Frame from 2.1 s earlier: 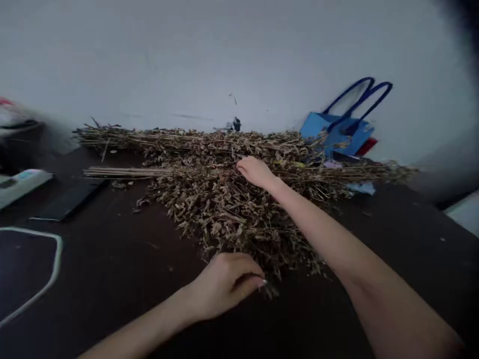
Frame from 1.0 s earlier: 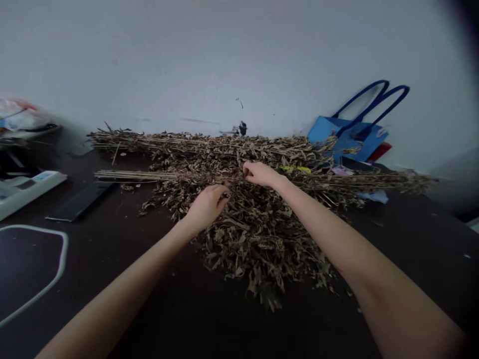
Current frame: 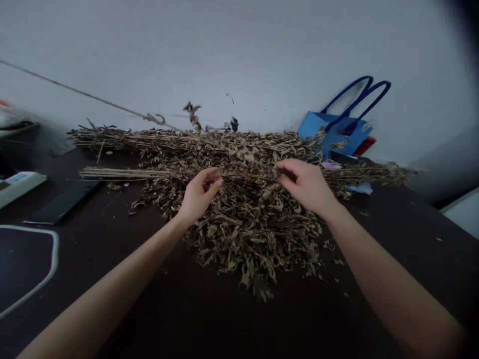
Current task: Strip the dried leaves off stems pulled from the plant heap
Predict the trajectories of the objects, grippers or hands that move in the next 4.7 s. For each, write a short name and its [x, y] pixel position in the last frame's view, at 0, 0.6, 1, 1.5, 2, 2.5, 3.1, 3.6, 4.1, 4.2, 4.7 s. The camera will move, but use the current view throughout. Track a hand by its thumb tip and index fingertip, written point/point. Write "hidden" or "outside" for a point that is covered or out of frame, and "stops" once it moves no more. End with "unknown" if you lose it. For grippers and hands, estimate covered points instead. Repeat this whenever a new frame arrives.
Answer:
long dried plant stem: [196, 139] [197, 215] [200, 214] [203, 224] [218, 239] [222, 217] [222, 215] [223, 207] [217, 214] stops
left hand: [220, 182]/[221, 169] [222, 216]/[224, 214] [208, 210]/[217, 212] [218, 217]/[230, 224] [241, 241]/[254, 244] [223, 225]/[224, 215] [186, 200]/[202, 208] [211, 212]/[213, 206] [215, 216]/[212, 216] [215, 216]/[213, 217] [212, 214]/[207, 223]
right hand: [281, 175]/[274, 175] [301, 225]/[288, 209] [322, 219]/[310, 212] [357, 215]/[352, 217] [272, 259]/[261, 248] [288, 236]/[279, 231] [290, 231]/[282, 228] [291, 229]/[283, 226] [287, 232]/[279, 229] stops

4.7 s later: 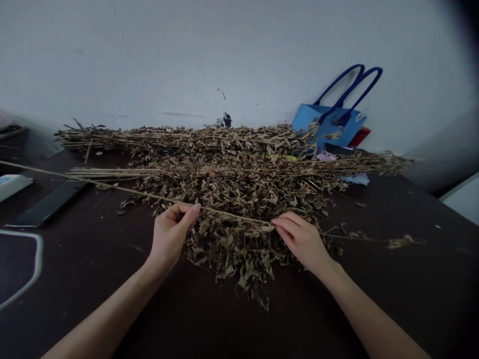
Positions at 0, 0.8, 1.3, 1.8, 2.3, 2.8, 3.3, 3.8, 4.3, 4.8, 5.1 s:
long dried plant stem: [206, 208] [206, 207] [205, 205] [205, 216] [206, 217] [205, 210] [200, 225] [197, 237] [201, 219] [202, 213] [203, 210]
left hand: [200, 208]/[195, 218] [201, 209]/[202, 207] [202, 210]/[204, 208] [216, 219]/[217, 214] [217, 221]/[217, 218] [215, 222]/[218, 217] [225, 227]/[227, 223] [234, 243]/[239, 242] [225, 229]/[224, 220] [212, 216]/[212, 218] [203, 210]/[203, 210]
right hand: [279, 227]/[270, 224] [279, 226]/[271, 224] [278, 226]/[270, 224] [273, 232]/[264, 229] [272, 233]/[263, 228] [273, 231]/[263, 229] [267, 239]/[255, 234] [264, 245]/[250, 240] [265, 240]/[254, 233] [280, 236]/[268, 224] [307, 216]/[296, 212]

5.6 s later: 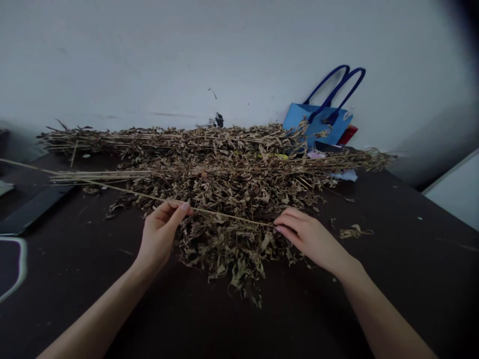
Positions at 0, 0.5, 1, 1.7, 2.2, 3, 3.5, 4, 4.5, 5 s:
long dried plant stem: [193, 208] [192, 208] [188, 220] [188, 222] [187, 220] [176, 227] [166, 218] [163, 217] [158, 213] [155, 212]
left hand: [189, 207]/[188, 208] [191, 207]/[192, 202] [210, 221]/[212, 219] [213, 228]/[215, 223] [207, 224]/[209, 220] [220, 234]/[221, 232] [206, 219]/[206, 221] [209, 222]/[209, 221] [200, 214]/[201, 214] [202, 215]/[202, 214]
right hand: [280, 227]/[275, 229] [273, 228]/[271, 233] [267, 231]/[264, 233] [267, 231]/[262, 233] [265, 232]/[261, 234] [256, 241]/[247, 235] [271, 228]/[264, 225] [263, 236]/[256, 233] [268, 235]/[258, 229] [272, 225]/[265, 225]

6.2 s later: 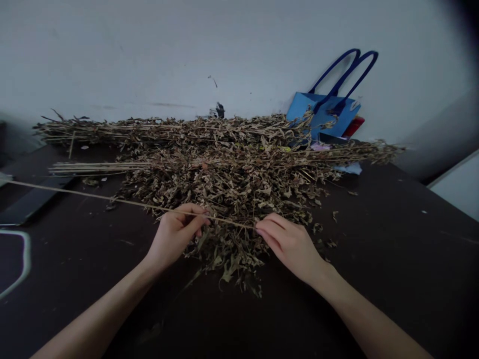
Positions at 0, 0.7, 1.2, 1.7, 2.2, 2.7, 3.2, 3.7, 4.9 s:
long dried plant stem: [150, 206] [149, 172] [149, 169] [149, 169] [146, 170] [142, 170] [138, 180] [139, 210] [144, 208]
pile of loose dried leaves: [233, 208] [231, 207] [231, 199] [230, 203] [229, 197] [228, 201] stops
left hand: [209, 217]/[211, 228] [248, 295]/[267, 282] [207, 236]/[235, 225] [240, 335]/[270, 295] [221, 243]/[227, 235] [212, 249]/[217, 250] [224, 238]/[225, 218] [213, 216]/[212, 219] [220, 222]/[221, 228]
right hand: [262, 230]/[255, 230] [276, 217]/[268, 216] [277, 216]/[270, 216] [276, 216]/[268, 215] [276, 217]/[268, 217] [274, 219]/[266, 219] [268, 225]/[261, 225] [248, 273]/[239, 267] [242, 275]/[236, 272]

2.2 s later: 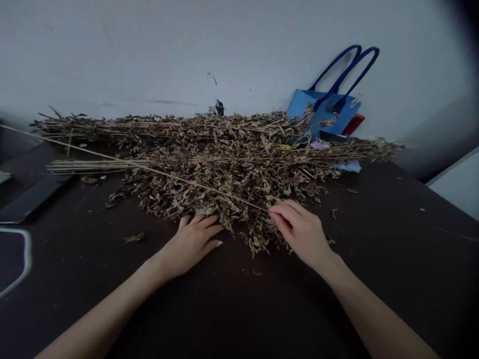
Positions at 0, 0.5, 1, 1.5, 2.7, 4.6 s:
long dried plant stem: [146, 168] [141, 167] [137, 177] [139, 208] [144, 206] hidden
left hand: [221, 241]/[227, 232] [212, 247]/[217, 247] [223, 236]/[225, 216] [213, 213]/[212, 216] [220, 219]/[221, 225] unknown
right hand: [275, 215]/[268, 214] [273, 217]/[266, 216] [267, 222]/[260, 222] [247, 270]/[239, 264] [242, 272]/[236, 269] unknown

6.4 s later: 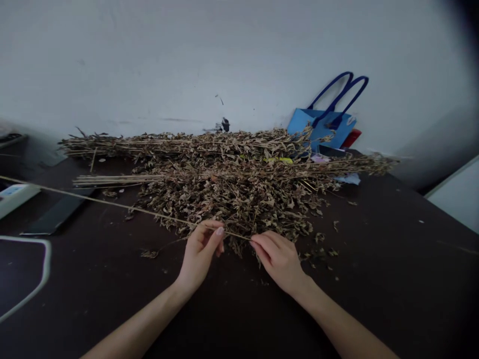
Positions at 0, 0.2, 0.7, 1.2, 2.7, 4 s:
long dried plant stem: [142, 210] [144, 213] [146, 222] [149, 216] [155, 225] [161, 223]
left hand: [223, 230]/[222, 226] [226, 234]/[230, 228] [236, 241]/[245, 243] [233, 240]/[240, 245] [228, 233]/[226, 260] [216, 224]/[223, 235]
right hand: [256, 244]/[250, 243] [256, 247]/[250, 248] [253, 252]/[247, 252] [251, 254]/[244, 251] [258, 245]/[251, 237] [271, 235]/[262, 225]

